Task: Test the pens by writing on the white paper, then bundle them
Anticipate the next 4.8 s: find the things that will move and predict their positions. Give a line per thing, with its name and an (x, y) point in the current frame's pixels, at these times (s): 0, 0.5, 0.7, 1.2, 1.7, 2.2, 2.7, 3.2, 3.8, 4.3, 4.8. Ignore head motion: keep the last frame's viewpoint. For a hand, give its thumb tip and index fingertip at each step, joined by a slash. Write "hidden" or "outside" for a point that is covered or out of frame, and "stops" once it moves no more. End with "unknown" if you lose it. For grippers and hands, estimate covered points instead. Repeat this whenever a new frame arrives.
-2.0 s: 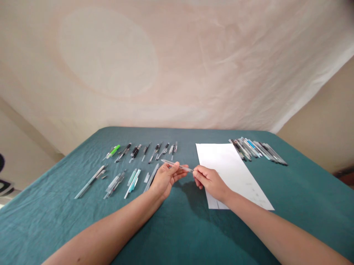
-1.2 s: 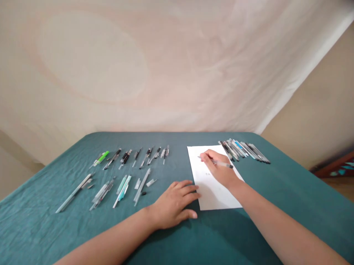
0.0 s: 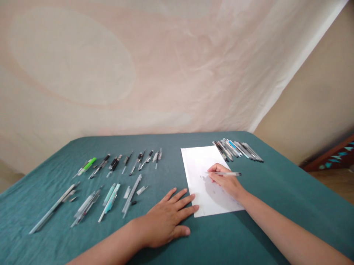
right hand: (211, 174)/(210, 173) (210, 172)/(210, 174) (211, 173)/(209, 173) (211, 173)/(210, 172) (212, 175)/(211, 175) (212, 175)/(212, 177) (213, 174)/(212, 177) (212, 175)/(212, 177) (212, 175)/(213, 177) (208, 181)/(208, 182) (208, 181)/(208, 183)

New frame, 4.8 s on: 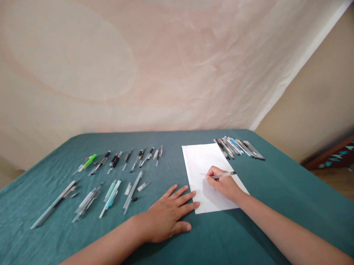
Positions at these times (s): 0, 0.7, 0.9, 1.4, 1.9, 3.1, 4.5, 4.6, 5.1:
clear pen with black end: (221, 175) (221, 175) (221, 175) (222, 175) (222, 175) (224, 174) (216, 163) (216, 164) (192, 178)
clear pen cap: (143, 187) (143, 187) (143, 187) (143, 187) (143, 187) (143, 187) (149, 188) (156, 184) (169, 182)
right hand: (209, 179)/(209, 180) (210, 178)/(210, 180) (210, 178)/(210, 180) (211, 177)/(211, 180) (211, 177)/(211, 179) (212, 176)/(212, 179) (232, 156)/(207, 157) (233, 156)/(207, 158) (194, 181)/(190, 179)

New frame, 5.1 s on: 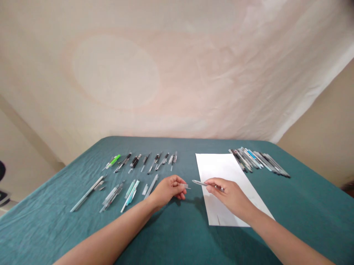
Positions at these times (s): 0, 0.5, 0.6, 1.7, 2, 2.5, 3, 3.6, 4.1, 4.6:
clear pen with black end: (209, 185) (204, 192) (203, 192) (199, 195) (199, 185) (268, 150) (284, 167) (277, 159) (278, 164) (278, 164)
clear pen cap: (185, 186) (190, 189) (190, 191) (189, 195) (187, 183) (260, 140) hidden hidden hidden hidden
left hand: (189, 187)/(187, 186) (189, 189)/(187, 188) (190, 191)/(188, 190) (189, 194)/(186, 204) (186, 182)/(183, 194) (211, 241)/(220, 213) (207, 242)/(223, 227) (208, 242)/(223, 227) (193, 205)/(200, 194) (157, 184)/(153, 183)
right hand: (210, 189)/(206, 187) (207, 193)/(203, 192) (207, 194)/(202, 193) (210, 198)/(203, 197) (211, 192)/(202, 186) (270, 159)/(270, 159) (292, 165)/(295, 166) (290, 157)/(292, 159) (237, 169)/(232, 161) (234, 176)/(229, 171)

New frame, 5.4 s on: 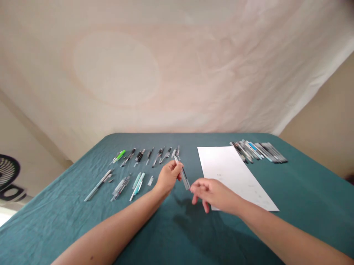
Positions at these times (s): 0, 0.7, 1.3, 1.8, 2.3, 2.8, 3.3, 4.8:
translucent gray pen barrel: (181, 172) (163, 157) (166, 157) (183, 169) (169, 157) (178, 165) (181, 166) (184, 170)
thin ink refill: (185, 177) (187, 171) (187, 173) (194, 180) (182, 161) (191, 170) (193, 172) hidden
small black pen tip: (158, 189) (158, 189) (158, 189) (158, 191) (158, 193) (200, 174) (199, 174) (197, 175)
left hand: (184, 164)/(183, 169) (158, 154)/(160, 155) (166, 153)/(167, 156) (182, 164)/(183, 167) (165, 155)/(166, 155) (174, 162)/(176, 163) (176, 165)/(178, 164) (182, 168)/(182, 169)
right hand: (196, 186)/(194, 191) (201, 183)/(205, 191) (201, 184)/(203, 190) (196, 189)/(206, 195) (160, 197)/(159, 193) (201, 177)/(201, 175) (201, 176)/(202, 176) (199, 178)/(199, 178)

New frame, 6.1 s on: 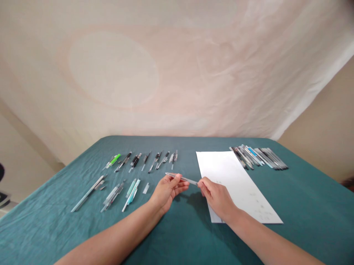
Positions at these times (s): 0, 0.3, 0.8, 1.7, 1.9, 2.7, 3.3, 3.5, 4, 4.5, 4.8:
translucent gray pen barrel: (183, 178) (182, 179) (182, 178) (182, 179) (182, 179) (182, 178) (183, 178) (183, 179) (183, 178) (222, 180) (246, 178)
small black pen tip: (198, 184) (198, 185) (198, 184) (197, 184) (198, 184) (197, 188) (199, 183) (198, 186) (198, 182) (201, 171) (226, 179)
left hand: (181, 176)/(180, 177) (181, 176)/(181, 177) (181, 175)/(180, 177) (181, 176)/(180, 178) (181, 176)/(181, 178) (182, 175)/(180, 177) (181, 175)/(182, 177) (183, 176)/(181, 178) (182, 175)/(184, 178) (208, 219)/(213, 205) (211, 251)/(220, 216)
right hand: (200, 186)/(199, 189) (199, 186)/(200, 191) (199, 188)/(199, 189) (199, 187)/(199, 188) (200, 186)/(199, 189) (199, 187)/(199, 198) (201, 187)/(199, 188) (200, 188)/(201, 194) (197, 190)/(197, 191) (211, 177)/(205, 175) (233, 177)/(231, 178)

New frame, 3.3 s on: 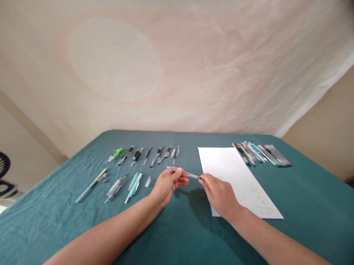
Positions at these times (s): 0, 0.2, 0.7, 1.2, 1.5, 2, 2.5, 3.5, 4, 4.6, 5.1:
translucent gray pen barrel: (184, 172) (184, 173) (185, 172) (224, 175) (248, 173) (248, 180) (247, 180) (247, 180) stops
small black pen tip: (200, 178) (200, 180) (200, 177) (203, 166) (227, 175) hidden hidden hidden hidden hidden hidden
left hand: (183, 170)/(183, 172) (184, 170)/(183, 173) (184, 169)/(185, 173) (210, 213)/(214, 200) (211, 243)/(221, 210) unknown
right hand: (202, 182)/(201, 183) (201, 183)/(202, 188) (199, 185)/(198, 186) (214, 172)/(206, 169) (235, 172)/(232, 174) (233, 180)/(235, 184) (233, 180)/(233, 184) (234, 180)/(234, 184) stops

